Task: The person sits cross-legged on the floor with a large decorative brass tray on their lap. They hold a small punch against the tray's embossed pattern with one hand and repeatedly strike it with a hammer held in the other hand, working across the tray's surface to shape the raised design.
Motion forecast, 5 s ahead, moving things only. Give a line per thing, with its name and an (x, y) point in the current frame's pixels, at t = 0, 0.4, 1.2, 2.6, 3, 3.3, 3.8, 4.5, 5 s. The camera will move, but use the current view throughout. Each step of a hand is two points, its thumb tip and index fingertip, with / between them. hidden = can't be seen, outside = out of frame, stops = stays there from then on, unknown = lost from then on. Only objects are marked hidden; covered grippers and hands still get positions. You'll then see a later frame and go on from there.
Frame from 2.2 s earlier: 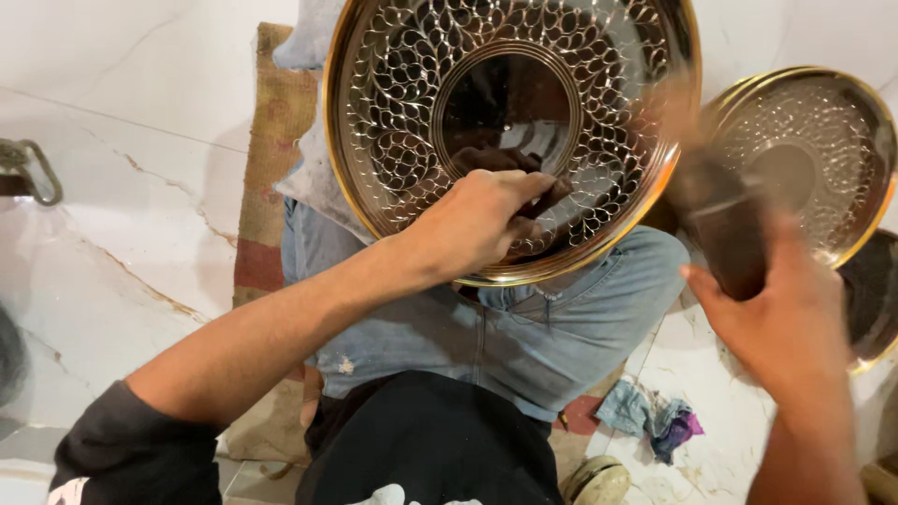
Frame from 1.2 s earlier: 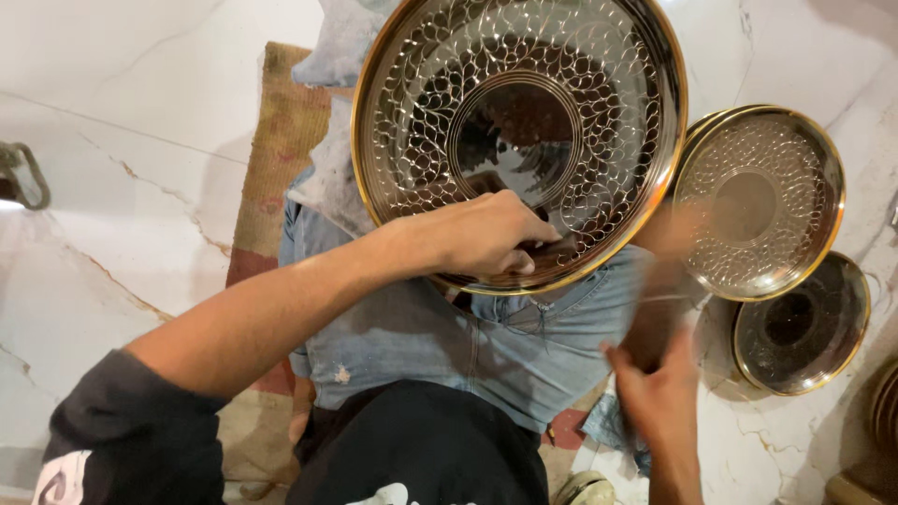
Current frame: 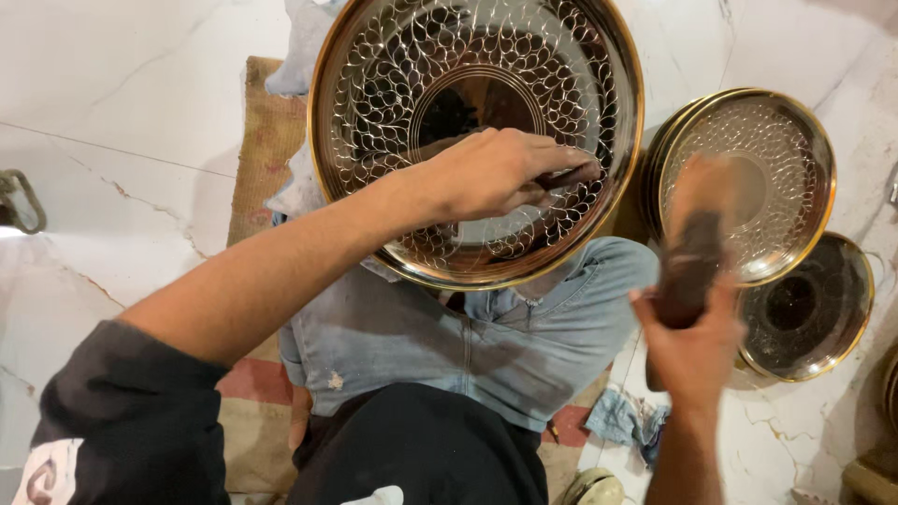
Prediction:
wooden mallet stick: (690, 267) (649, 253) (670, 179) (658, 323) (644, 329) (653, 220) (575, 152) (649, 214) (643, 317)
small metal punch: (564, 178) (566, 202) (519, 160) (566, 234) (560, 234) (537, 181) (459, 169) (543, 186) (565, 243)
left hand: (547, 209)/(594, 162) (546, 221)/(602, 197) (516, 184)/(535, 145) (541, 237)/(590, 243) (538, 240)/(589, 240) (524, 195)/(560, 160) (487, 182)/(466, 154) (542, 211)/(573, 168) (529, 249)/(585, 241)
right hand: (637, 299)/(706, 264) (628, 290)/(693, 247) (673, 246)/(722, 143) (582, 336)/(665, 313) (577, 344)/(652, 322) (659, 290)/(706, 210) (698, 222)/(629, 137) (662, 269)/(693, 205) (587, 337)/(627, 325)

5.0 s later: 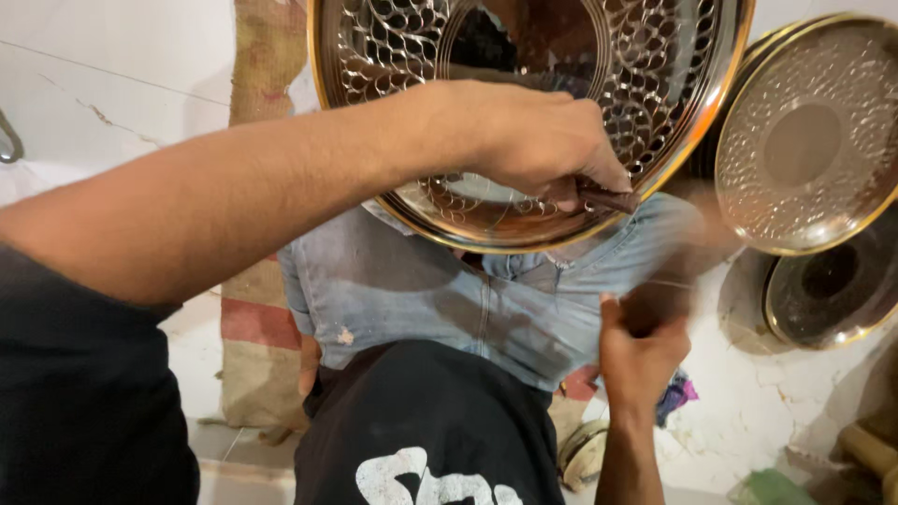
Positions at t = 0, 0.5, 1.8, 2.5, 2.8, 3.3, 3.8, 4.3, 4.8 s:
wooden mallet stick: (671, 281) (820, 133) (735, 234) (682, 208) (760, 83) (764, 104) (790, 155) (779, 178) (643, 317)
small metal punch: (603, 199) (564, 124) (594, 163) (568, 151) (520, 121) (493, 135) (552, 132) (564, 145) (578, 230)
left hand: (562, 204)/(626, 198) (562, 153)/(591, 93) (561, 178)/(617, 150) (555, 181)/(593, 140) (527, 158)/(529, 114) (506, 161)/(494, 122) (547, 166)/(561, 92) (527, 177)/(584, 126) (539, 234)/(588, 231)
right hand: (608, 297)/(653, 288) (725, 219)/(825, 124) (647, 272)/(713, 235) (669, 262)/(748, 195) (722, 198)/(727, 95) (715, 200)/(705, 109) (669, 226)/(781, 137) (689, 232)/(746, 168) (592, 321)/(651, 308)

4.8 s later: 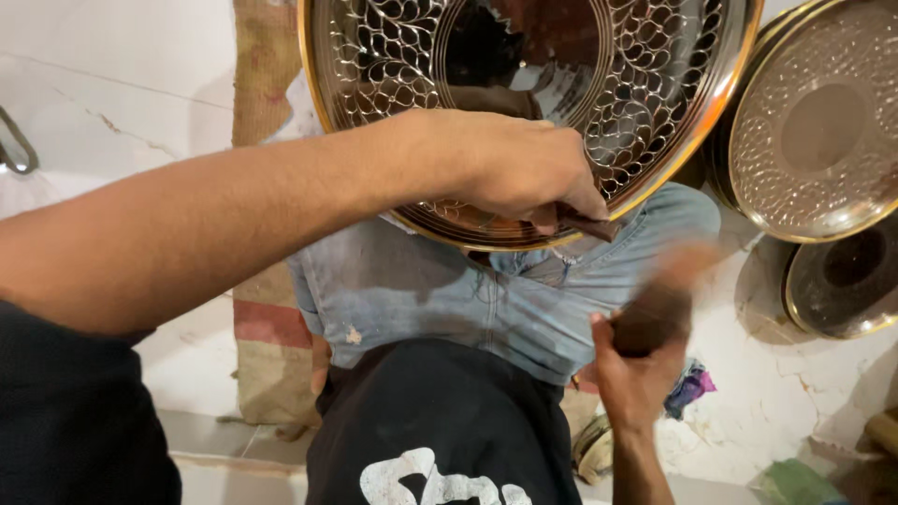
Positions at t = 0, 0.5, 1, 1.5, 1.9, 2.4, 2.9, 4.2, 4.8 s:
wooden mallet stick: (657, 309) (719, 216) (682, 50) (836, 199) (715, 223) (617, 312) (734, 204) (657, 251) (667, 354)
small metal punch: (586, 223) (580, 163) (494, 129) (568, 140) (590, 174) (579, 246) (552, 159) (578, 208) (571, 257)
left hand: (546, 228)/(596, 223) (544, 187)/(596, 155) (512, 159)/(502, 117) (555, 180)/(588, 110) (559, 189)/(613, 157) (538, 251)/(600, 251) (537, 191)/(570, 146) (550, 223)/(608, 190) (534, 270)/(595, 273)
right hand: (603, 314)/(664, 300) (667, 268)/(738, 194) (724, 167)/(709, 33) (723, 192)/(832, 129) (653, 270)/(716, 234) (579, 331)/(637, 318) (652, 267)/(710, 206) (630, 297)/(676, 273) (585, 343)/(636, 338)

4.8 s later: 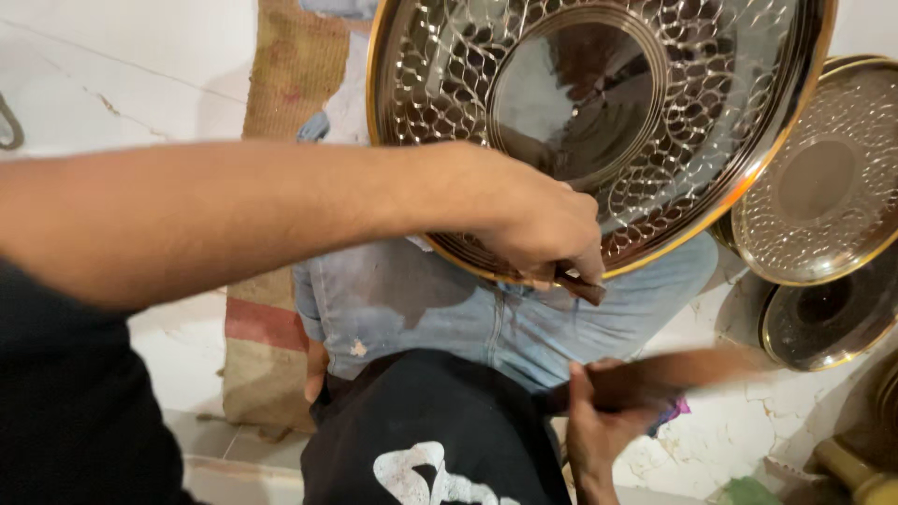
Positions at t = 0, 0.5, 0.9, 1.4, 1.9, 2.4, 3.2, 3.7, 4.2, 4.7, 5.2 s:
wooden mallet stick: (652, 379) (677, 233) (642, 170) (818, 137) (696, 206) (698, 199) (700, 227) (647, 287) (636, 206) (590, 128) (675, 119)
small metal punch: (578, 285) (559, 189) (492, 183) (303, 162) (369, 160) (503, 148) (552, 187) (565, 173) (541, 169) (457, 162) (501, 159)
large engraved brass tray: (578, 95) (578, 95) (578, 95) (574, 100) (562, 88) stops
left hand: (541, 295)/(599, 302) (546, 231)/(573, 186) (498, 209)/(497, 166) (343, 165)/(311, 137) (426, 166)/(394, 131) (514, 179)/(512, 122) (540, 212)/(588, 177) (552, 203)/(609, 168) (521, 192)/(570, 138) (477, 179)/(468, 136) (501, 191)/(518, 146)
right hand: (575, 362)/(624, 361) (674, 310)/(708, 213) (715, 209)/(666, 95) (690, 201)/(859, 121) (619, 236)/(707, 195) (646, 267)/(733, 200) (641, 280)/(717, 217) (597, 320)/(676, 273) (646, 255)/(714, 179) (652, 170)/(618, 2) (648, 217)/(676, 119)

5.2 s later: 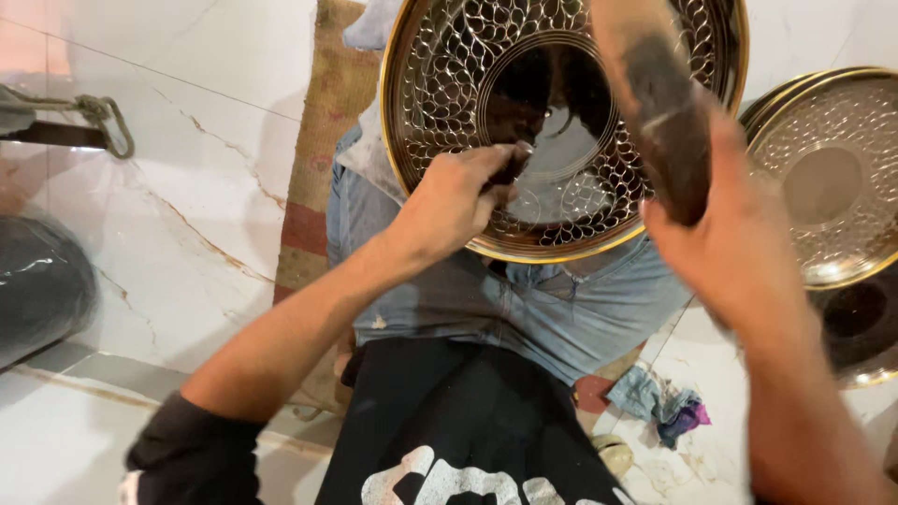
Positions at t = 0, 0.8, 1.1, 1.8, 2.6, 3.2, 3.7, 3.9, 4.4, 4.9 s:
wooden mallet stick: (666, 126) (632, 288) (726, 251) (582, 113) (669, 199) (693, 240) (620, 125) (652, 128) (619, 201) (643, 226)
small metal punch: (511, 164) (547, 175) (544, 183) (468, 164) (523, 180) (529, 180) (491, 157) (499, 156) (512, 174) (531, 173)
left hand: (511, 193)/(525, 153) (530, 202)/(570, 160) (530, 207)/(570, 167) (481, 184)/(467, 156) (520, 207)/(536, 167) (522, 205)/(550, 164) (497, 188)/(494, 157) (500, 187)/(503, 146) (507, 201)/(529, 160) (528, 202)/(550, 150)
right hand: (646, 216)/(667, 127) (587, 322)/(660, 282) (625, 280)/(714, 241) (643, 189)/(608, 95) (630, 265)/(674, 184) (611, 280)/(690, 221) (647, 223)/(638, 131) (626, 214)/(669, 111) (605, 262)/(672, 180) (647, 286)/(701, 201)

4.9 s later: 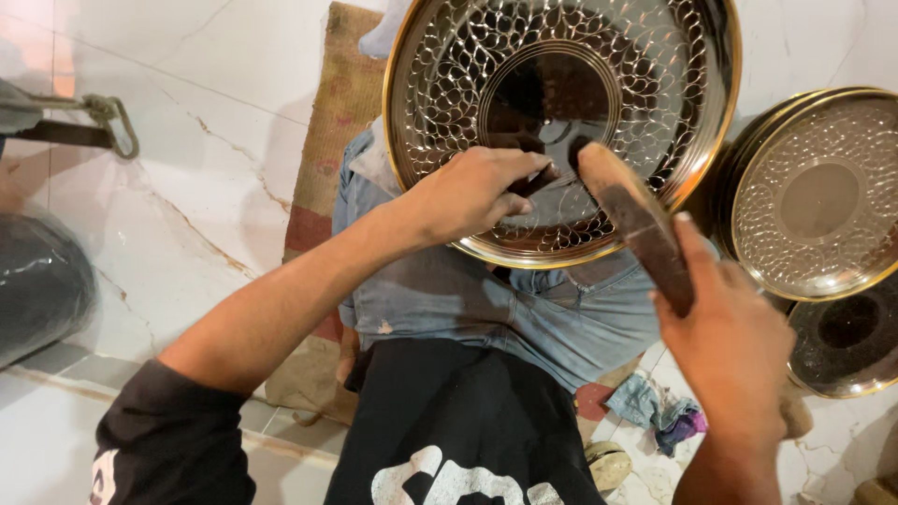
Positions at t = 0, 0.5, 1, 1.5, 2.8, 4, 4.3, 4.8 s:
wooden mallet stick: (643, 236) (640, 208) (561, 155) (617, 134) (680, 305) (553, 112) (570, 115) (562, 126)
small metal punch: (533, 181) (526, 179) (452, 200) (484, 173) (551, 224) (448, 184) (453, 188) (462, 184)
left hand: (530, 210)/(553, 160) (525, 203)/(535, 163) (475, 197)/(458, 173) (500, 193)/(489, 148) (533, 245)/(564, 228) (467, 187)/(460, 170) (480, 193)/(458, 161) (486, 199)/(473, 166)
right hand: (645, 295)/(700, 213) (653, 262)/(677, 180) (617, 173)/(536, 62) (674, 190)/(648, 84) (599, 326)/(646, 301) (637, 165)/(564, 94) (648, 154)/(579, 66) (615, 184)/(588, 73)

